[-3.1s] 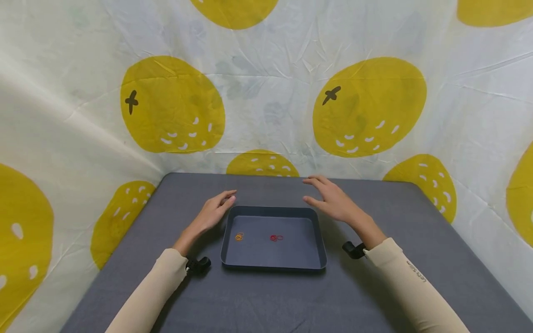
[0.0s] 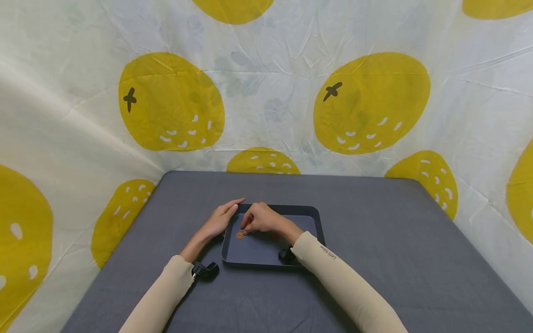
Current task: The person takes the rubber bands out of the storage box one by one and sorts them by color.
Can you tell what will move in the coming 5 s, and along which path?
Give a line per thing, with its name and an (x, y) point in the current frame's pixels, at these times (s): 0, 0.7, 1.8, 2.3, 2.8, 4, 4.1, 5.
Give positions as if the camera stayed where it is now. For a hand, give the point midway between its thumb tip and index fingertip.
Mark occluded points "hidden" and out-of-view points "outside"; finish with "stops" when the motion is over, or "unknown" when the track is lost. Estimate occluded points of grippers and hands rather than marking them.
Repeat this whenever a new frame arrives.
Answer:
orange rubber band: hidden (243, 230) (268, 214) (283, 211) (298, 205) (329, 213) (330, 214) (332, 219)
right hand: (246, 233) (248, 230) (276, 215) (291, 213) (307, 206) (338, 214) (339, 215) (340, 220)

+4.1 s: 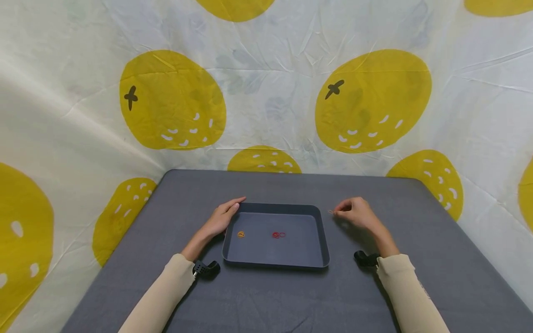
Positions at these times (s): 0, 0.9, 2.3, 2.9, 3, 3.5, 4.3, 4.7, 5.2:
right hand: (341, 214) (342, 219) (342, 218) (342, 211) (341, 210) (333, 207) (303, 199) (286, 201) (265, 211)

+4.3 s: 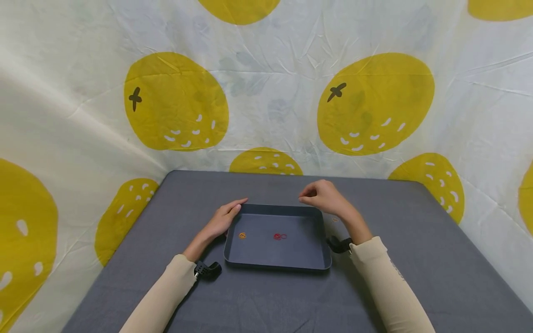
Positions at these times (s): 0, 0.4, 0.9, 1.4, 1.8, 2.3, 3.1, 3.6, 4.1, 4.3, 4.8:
right hand: (305, 200) (288, 202) (267, 213) (252, 230) (248, 235) stops

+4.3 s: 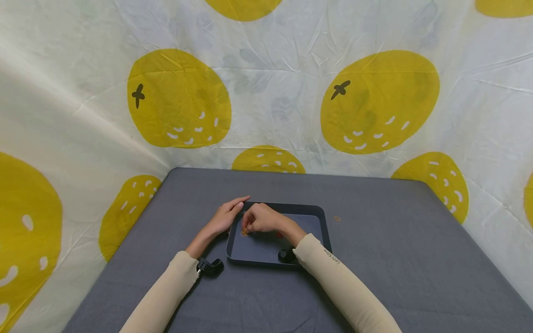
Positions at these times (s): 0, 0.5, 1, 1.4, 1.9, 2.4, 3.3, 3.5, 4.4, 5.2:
orange rubber band: hidden hidden hidden hidden (248, 232) (247, 229) (272, 213) (278, 211) (317, 208) (341, 210)
right hand: (250, 231) (250, 233) (250, 228) (251, 231) (252, 230) (252, 227) (276, 214) (284, 213) (324, 209) (347, 211)

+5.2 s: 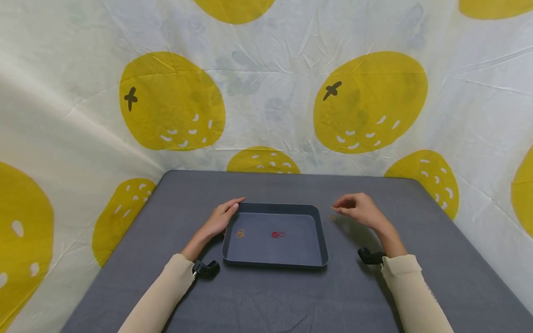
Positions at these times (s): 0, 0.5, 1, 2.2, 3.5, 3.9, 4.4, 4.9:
orange rubber band: (335, 209) (340, 216) stops
right hand: (340, 210) (348, 216) (348, 219) (348, 219) (347, 214) (345, 210) (341, 207) (332, 207)

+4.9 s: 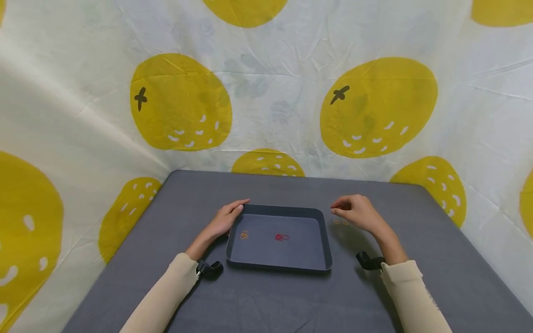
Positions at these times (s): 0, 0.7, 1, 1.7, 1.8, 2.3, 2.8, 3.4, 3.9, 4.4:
right hand: (337, 211) (322, 208) (317, 207) (300, 209) (298, 209) (281, 215) (266, 222) (254, 232) stops

